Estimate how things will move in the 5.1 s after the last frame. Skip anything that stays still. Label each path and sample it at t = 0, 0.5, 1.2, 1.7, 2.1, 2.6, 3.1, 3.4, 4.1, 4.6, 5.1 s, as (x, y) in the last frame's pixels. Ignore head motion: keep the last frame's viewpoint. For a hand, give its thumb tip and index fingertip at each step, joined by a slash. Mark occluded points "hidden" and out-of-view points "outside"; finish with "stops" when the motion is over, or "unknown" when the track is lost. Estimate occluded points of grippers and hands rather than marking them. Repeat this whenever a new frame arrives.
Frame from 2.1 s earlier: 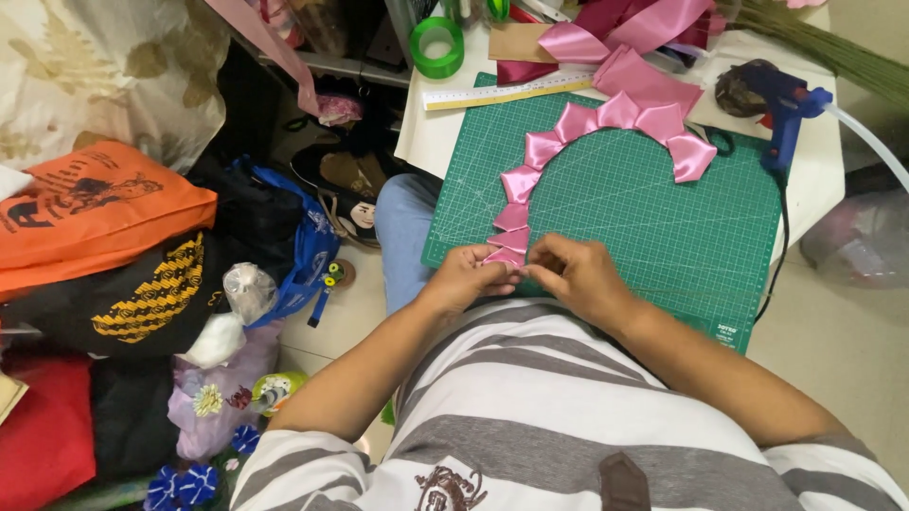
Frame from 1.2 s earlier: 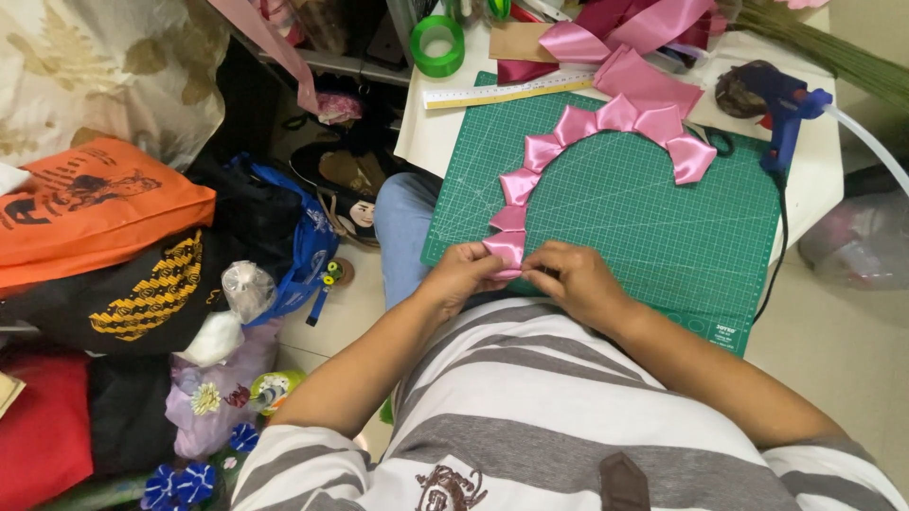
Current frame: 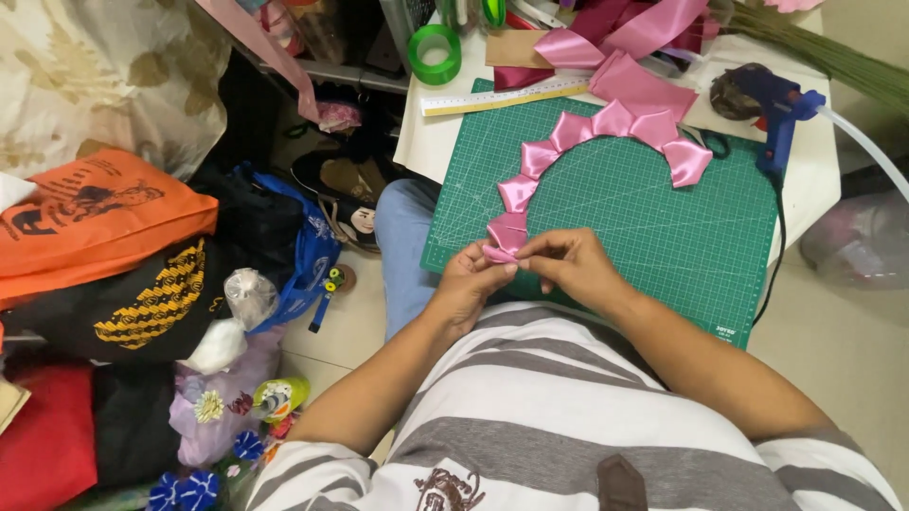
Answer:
pink satin ribbon petal strip: (554, 143) (558, 141) (570, 134) (594, 104) (598, 120) (597, 115) (604, 112) (598, 114) (579, 124) stops
blue hot glue gun: (780, 105) (780, 105) (780, 105) (780, 105) (780, 105) (780, 105) (780, 105) (781, 104) (583, 217) (564, 221) (563, 221)
thin green wire stem: hidden hidden hidden (581, 264) (576, 267) (569, 271) (579, 278) (576, 277) (562, 265) (555, 259) (556, 258)
left hand: (516, 268)/(506, 242) (492, 237)/(473, 225) (473, 225)/(459, 213) (524, 196)/(507, 185) (503, 223)/(489, 211) (498, 222)/(482, 211) (495, 216)/(475, 207) (495, 220)/(474, 210) (500, 223)/(486, 211) stops
right hand: (522, 265)/(516, 253) (508, 251)/(495, 236) (634, 134)/(641, 119) (626, 124)/(632, 100) (533, 216)/(523, 195) (573, 184)/(572, 160) (780, 145)/(823, 128) (759, 114)/(773, 109) (582, 232)/(588, 264) (562, 238)/(575, 263) (561, 239)/(567, 243)

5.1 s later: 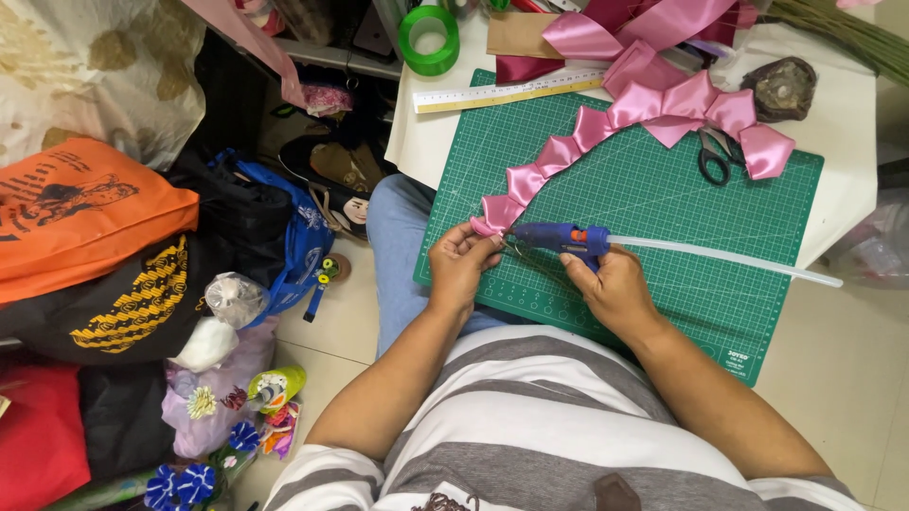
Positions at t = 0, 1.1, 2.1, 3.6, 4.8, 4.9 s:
pink satin ribbon petal strip: (591, 129) (592, 130) (612, 117) (619, 114) (598, 128) (596, 131)
blue hot glue gun: (570, 238) (583, 224) (834, 162) (831, 118) (838, 122) (838, 122)
thin green wire stem: (560, 278) (569, 291) (580, 299) (587, 304) (550, 262) (552, 265)
left hand: (499, 241)/(490, 223) (500, 241)/(489, 222) (497, 237)/(487, 222) (496, 236)/(492, 224) (517, 246)/(511, 234) (518, 252)/(515, 239)
right hand: (567, 259)/(573, 262) (576, 238)/(583, 240) (800, 169)/(791, 177) (792, 165)/(821, 146) (559, 272)/(554, 268) (560, 276)/(556, 272)

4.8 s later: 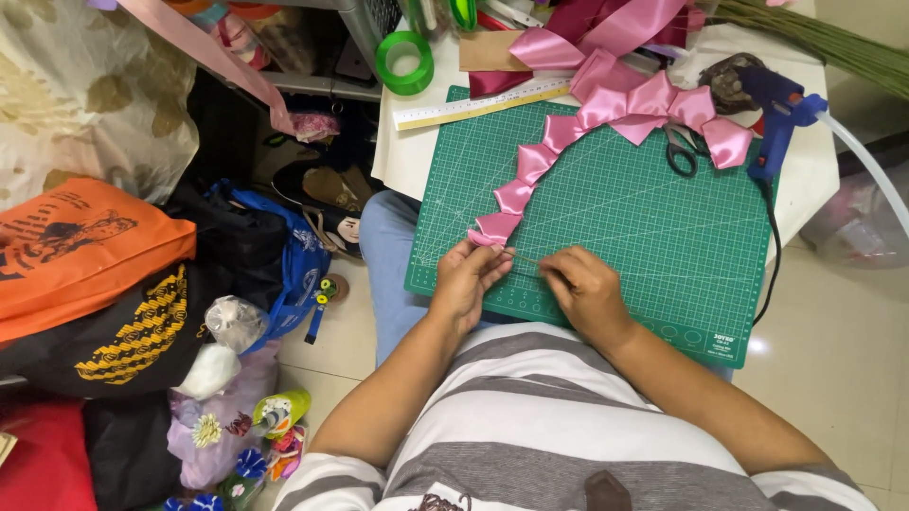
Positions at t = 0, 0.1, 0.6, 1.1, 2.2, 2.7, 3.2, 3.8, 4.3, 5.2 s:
pink satin ribbon petal strip: (568, 131) (566, 134) (572, 143) (579, 145) (583, 146) (584, 151) (583, 157) (583, 166) (581, 166) (593, 153)
thin green wire stem: (534, 261) (536, 264) (546, 289) (644, 306) (645, 299) (645, 311) (545, 293) (545, 295) (541, 291) (542, 275)
left hand: (502, 248)/(496, 238) (503, 254)/(499, 242) (509, 231)/(518, 244) (504, 242)/(514, 249) (495, 242)/(517, 261) (512, 250)/(512, 262) (508, 245)/(512, 264) (510, 256)/(505, 272) (511, 279)/(508, 277) (520, 263)/(515, 238)
right hand: (543, 269)/(537, 266) (544, 273)/(539, 270) (562, 295)/(554, 290) (562, 293)/(554, 287) (565, 289)/(555, 282) (562, 294)/(550, 286) (566, 300)/(549, 290) (560, 302)/(548, 295) (556, 303)/(547, 292) (553, 285)/(547, 274)

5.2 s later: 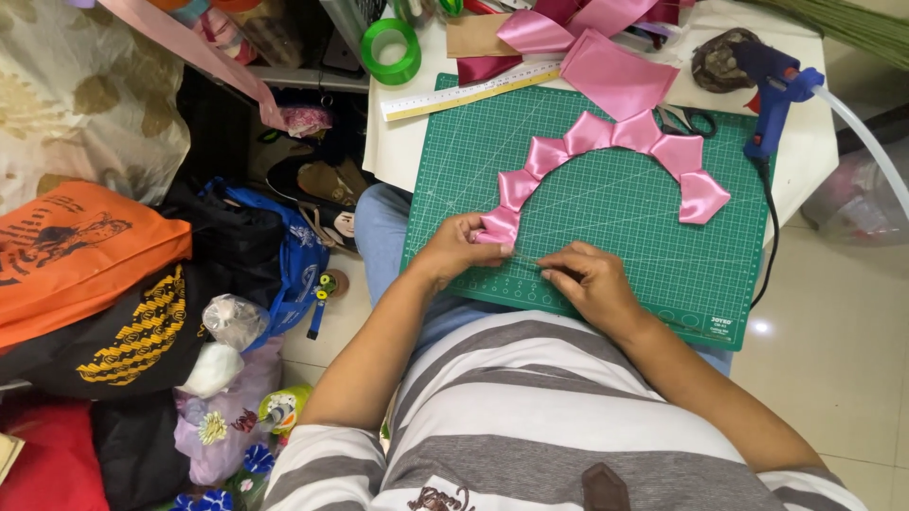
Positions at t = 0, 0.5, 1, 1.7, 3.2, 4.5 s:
blue hot glue gun: (778, 82) (778, 82) (713, 148) (574, 261) (579, 230) (775, 71)
thin green wire stem: (534, 264) (604, 294) (600, 292) (555, 278) (561, 280) (573, 276)
left hand: (512, 253)/(507, 228) (503, 247)/(505, 221) (504, 255)/(513, 215) (504, 259)/(508, 209) (503, 261)/(510, 217) (503, 245)/(508, 218)
right hand: (546, 273)/(539, 262) (755, 123)/(806, 106) (695, 176)/(697, 179) (575, 285)/(582, 271) (577, 250)/(593, 241) (603, 252)/(607, 236)

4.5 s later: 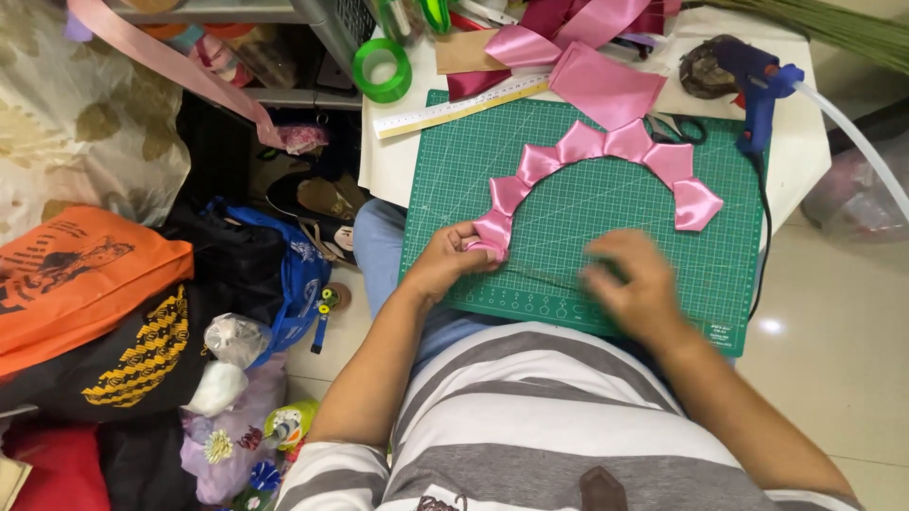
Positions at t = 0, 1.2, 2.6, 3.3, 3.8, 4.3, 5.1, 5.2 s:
pink satin ribbon petal strip: (579, 143) (577, 154) (570, 173) (566, 173) stops
thin green wire stem: (568, 287) (540, 287) (537, 277) (531, 271) (530, 272) (530, 271) (582, 311) (583, 308)
left hand: (497, 257)/(502, 230) (492, 235)/(501, 237) (490, 244)/(499, 252) (495, 254)/(491, 250) (498, 244)/(495, 244) (494, 235)/(494, 243) (475, 230)/(480, 228) (477, 230)/(483, 227)
right hand: (597, 262)/(600, 247) (557, 291)/(549, 285) (552, 280)/(543, 275) (543, 278)/(534, 275) (539, 279)/(529, 275) (543, 282)/(531, 277) (731, 100)/(749, 91) (743, 100)/(756, 89)

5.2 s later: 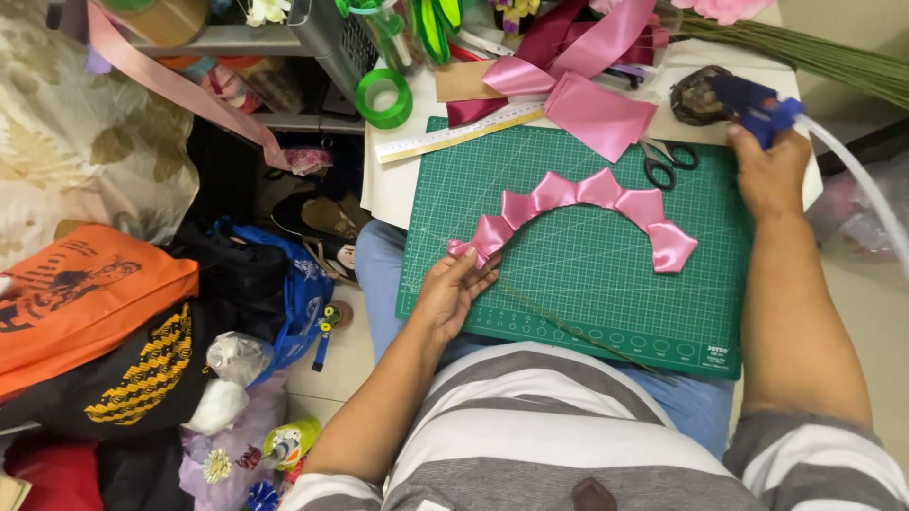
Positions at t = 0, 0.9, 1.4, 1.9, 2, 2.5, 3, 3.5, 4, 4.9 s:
blue hot glue gun: (758, 109) (563, 280) (564, 278) (574, 265) (575, 264) (589, 252) (747, 107) stops
thin green wire stem: (579, 329) (541, 304) (541, 303) (556, 321) (557, 321) (559, 327) (569, 333) (571, 327) (526, 298) (542, 305)
right hand: (732, 127)/(744, 117) (559, 299)/(566, 295) (560, 298)/(570, 296) (570, 292)/(576, 286) (571, 288)/(575, 282) (583, 269)/(587, 269) (727, 118)/(741, 110) (680, 207)/(710, 201) (532, 297)/(528, 285) (554, 311)/(544, 305)

